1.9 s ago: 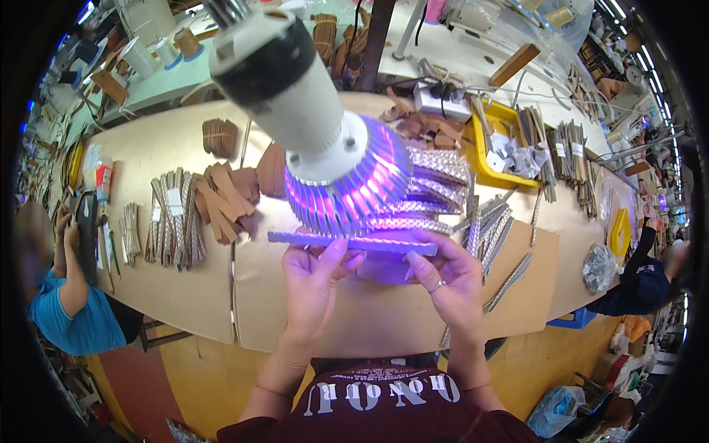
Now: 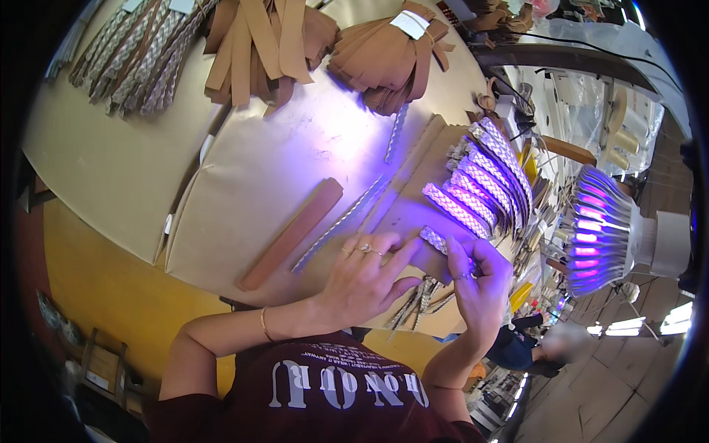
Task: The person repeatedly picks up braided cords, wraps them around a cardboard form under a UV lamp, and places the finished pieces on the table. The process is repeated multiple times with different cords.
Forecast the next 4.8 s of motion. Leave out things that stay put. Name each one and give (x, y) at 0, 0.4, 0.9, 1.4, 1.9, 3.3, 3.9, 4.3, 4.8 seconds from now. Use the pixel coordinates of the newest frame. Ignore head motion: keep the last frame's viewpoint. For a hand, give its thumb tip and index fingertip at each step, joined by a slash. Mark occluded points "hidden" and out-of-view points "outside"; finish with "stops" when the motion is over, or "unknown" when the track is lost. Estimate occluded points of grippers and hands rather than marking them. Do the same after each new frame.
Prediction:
metallic braided cord: (452, 253) (447, 245) (446, 244) (457, 248) (452, 246) (444, 246) (447, 244) (441, 240) (442, 252)
left hand: (414, 282)/(416, 240) (414, 283)/(419, 239) (414, 284)/(419, 240) (423, 287)/(428, 244) (417, 281)/(418, 241) (409, 275)/(409, 235) (405, 277)/(426, 236) (407, 277)/(425, 229) (405, 286)/(417, 233)
right hand: (450, 244)/(452, 254) (448, 240)/(454, 253) (448, 237)/(454, 254) (443, 233)/(453, 247) (454, 234)/(464, 251) (443, 245)/(453, 252) (458, 259)/(449, 255) (446, 247)/(440, 242) (453, 267)/(449, 266)

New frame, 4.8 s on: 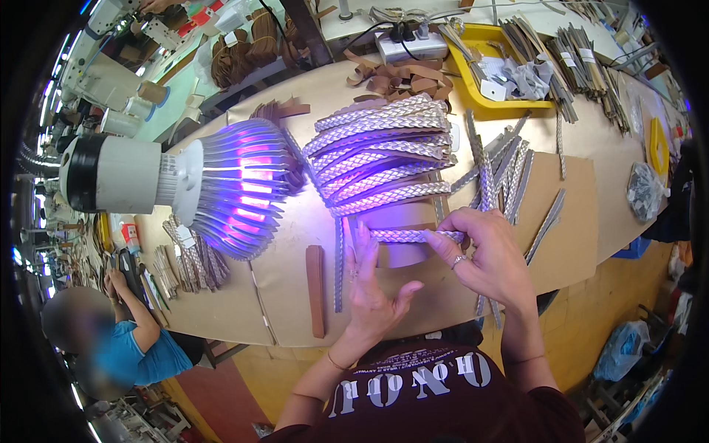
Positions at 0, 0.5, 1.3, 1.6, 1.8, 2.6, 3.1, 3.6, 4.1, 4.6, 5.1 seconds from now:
metallic braided cord: (408, 236) (393, 237) (395, 240) (391, 241) (385, 240) (390, 182) (388, 191) stops
brown leather strip: (405, 230) (393, 233) (393, 243) (389, 245) (384, 244) (390, 187) hidden hidden hidden hidden hidden
brown leather strip: hidden hidden hidden hidden hidden hidden hidden (320, 286) (319, 302) (237, 398) (382, 283)
thin stack of brown leather strips: (316, 290) (316, 290) (316, 290) (316, 290) (316, 290) (316, 290) (316, 290) (318, 295) (318, 305) (294, 293) (288, 304)
left hand: (420, 281)/(369, 241) (428, 286)/(394, 237) (419, 281)/(391, 237) (417, 281)/(393, 236) (417, 277)/(393, 233) (419, 247)/(372, 192) (335, 245)/(324, 225) (314, 255)/(311, 250) (309, 272)/(309, 267) (189, 386)/(184, 391) (346, 277)/(307, 255)
right hand: (429, 239)/(446, 235) (423, 236)/(433, 241) (433, 231)/(434, 238) (426, 234)/(429, 241) (418, 237)/(424, 241) (440, 177)/(438, 185) (479, 195)/(482, 192) (409, 285)/(412, 277) (353, 300)/(343, 288) (350, 301)/(331, 287) (416, 300)/(411, 269)

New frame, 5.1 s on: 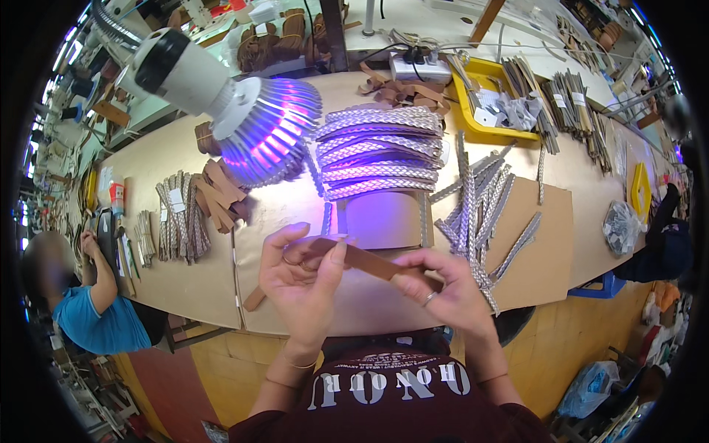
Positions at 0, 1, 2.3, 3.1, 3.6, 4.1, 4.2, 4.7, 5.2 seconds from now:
metallic braided cord: hidden hidden (410, 199) (367, 201) (356, 196) (390, 206) stops
brown leather strip: (366, 261) (384, 219) (384, 219) (384, 219) (384, 219) (384, 219) (384, 219) hidden hidden
left hand: (334, 247)/(302, 221) (296, 227)/(292, 216) (341, 222)/(360, 217) (326, 254)/(330, 233) (328, 215)/(336, 195) (396, 262)/(367, 229) (399, 260)/(371, 227) (393, 256)/(378, 223) (391, 256)/(378, 225)
right hand: (395, 285)/(393, 256) (509, 206)/(528, 198) (451, 181)/(474, 156) (401, 164)/(388, 159) (359, 206)/(365, 207) (383, 206)/(371, 167) (382, 209)/(370, 168) (378, 209)/(374, 181) (380, 209)/(377, 186)

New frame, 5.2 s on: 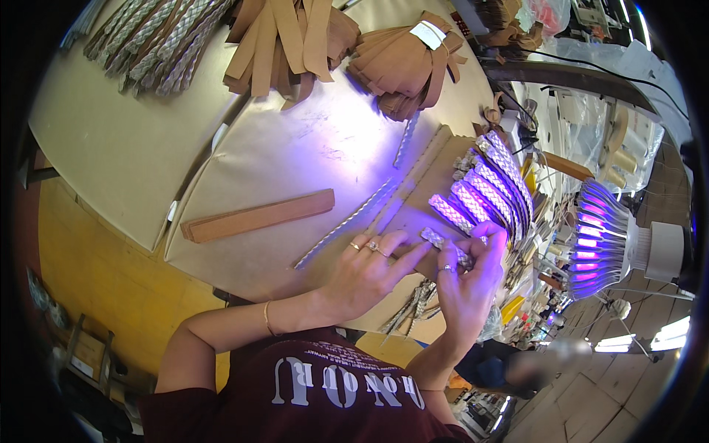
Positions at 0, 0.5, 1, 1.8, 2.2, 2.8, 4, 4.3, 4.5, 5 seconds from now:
metallic braided cord: (452, 249) (460, 255) (463, 263) (436, 248) (435, 247) (423, 245) (408, 244) (475, 240) (449, 216) (446, 213)
brown leather strip: hidden hidden (449, 258) (430, 249) (442, 257) (440, 250) (415, 254) (476, 248) (445, 218) hidden
left hand: (403, 271)/(422, 242) (402, 266)/(423, 243) (388, 255)/(416, 240) (387, 264)/(413, 234) (406, 294)/(444, 244) (397, 295)/(440, 246) (392, 288)/(429, 252) (475, 266)/(504, 207) (509, 182)/(517, 144) (489, 221)/(514, 178)
right hand: (451, 244)/(472, 231) (449, 243)/(471, 233) (474, 263)/(480, 271) (447, 250)/(442, 259) (457, 256)/(454, 258) (454, 260)/(441, 265) (440, 257)/(436, 254) (486, 250)/(491, 245) (480, 230)/(486, 232) (479, 240)/(480, 241)

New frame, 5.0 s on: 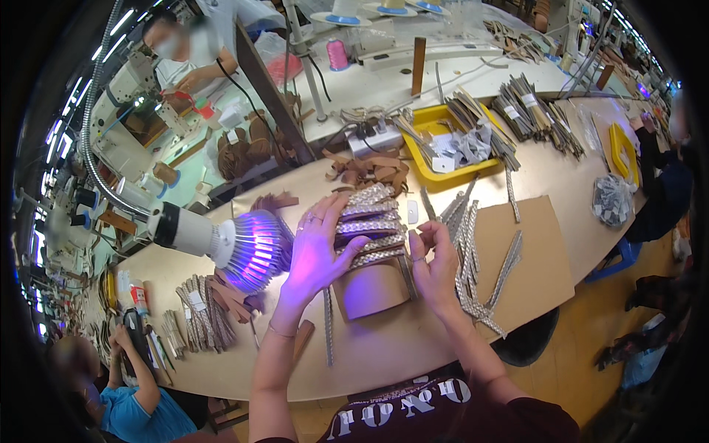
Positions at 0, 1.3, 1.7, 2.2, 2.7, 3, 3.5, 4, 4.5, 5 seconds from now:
brown leather strip: hidden (294, 354) (308, 367) (336, 390) (377, 315) (365, 302) (370, 292) (369, 285) stops
left hand: (366, 237)/(344, 197) (309, 334)/(306, 328) (245, 351)/(248, 345) (342, 396)/(342, 390) (352, 320)/(351, 299) (352, 304)/(338, 285) (331, 303)/(320, 291) (319, 302)/(310, 294) (338, 329)/(325, 325) (406, 330)/(401, 318)
right hand: (410, 235)/(422, 229) (344, 352)/(343, 343) (329, 356)/(326, 335) (356, 374)/(344, 343) (399, 315)/(405, 315) (379, 301)/(389, 299) (402, 277)/(416, 279) (452, 259)/(462, 252) (466, 219)/(480, 203) (489, 220)/(487, 216)

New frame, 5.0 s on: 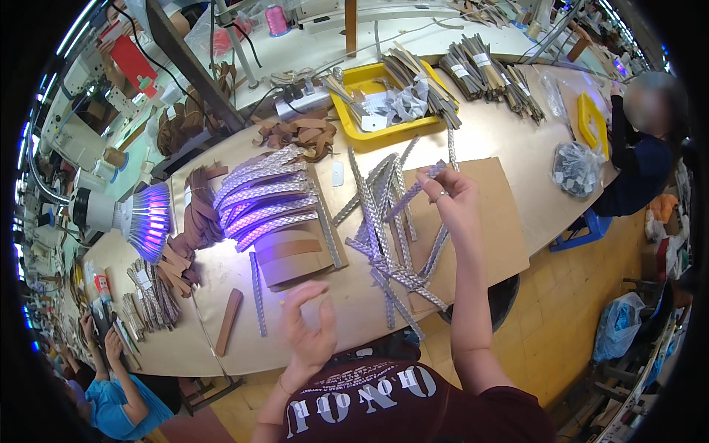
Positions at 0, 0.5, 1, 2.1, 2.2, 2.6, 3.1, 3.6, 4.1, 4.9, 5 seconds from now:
metallic braided cord: (412, 193) (424, 281) hidden hidden hidden hidden hidden hidden hidden hidden hidden
metallic braided cord: hidden hidden hidden (277, 235) (255, 233) (234, 251) (258, 246) (285, 241) (289, 246) stops
left hand: (325, 301)/(316, 287) (402, 279)/(409, 252) (380, 296)/(381, 281) (240, 264)/(248, 259) (223, 266)/(231, 262) (208, 286)/(215, 285) (306, 309)/(292, 293) (315, 288)/(292, 265) (315, 289)/(295, 268) (307, 289)/(284, 265) (315, 285)/(287, 261)
right hand: (420, 181)/(419, 177) (427, 285)/(419, 274) (440, 189)/(463, 166) (286, 220)/(290, 212) (282, 211)/(279, 207) (245, 239)/(246, 233) (313, 199)/(312, 200) (277, 244)/(270, 224) (282, 246)/(275, 223) stops

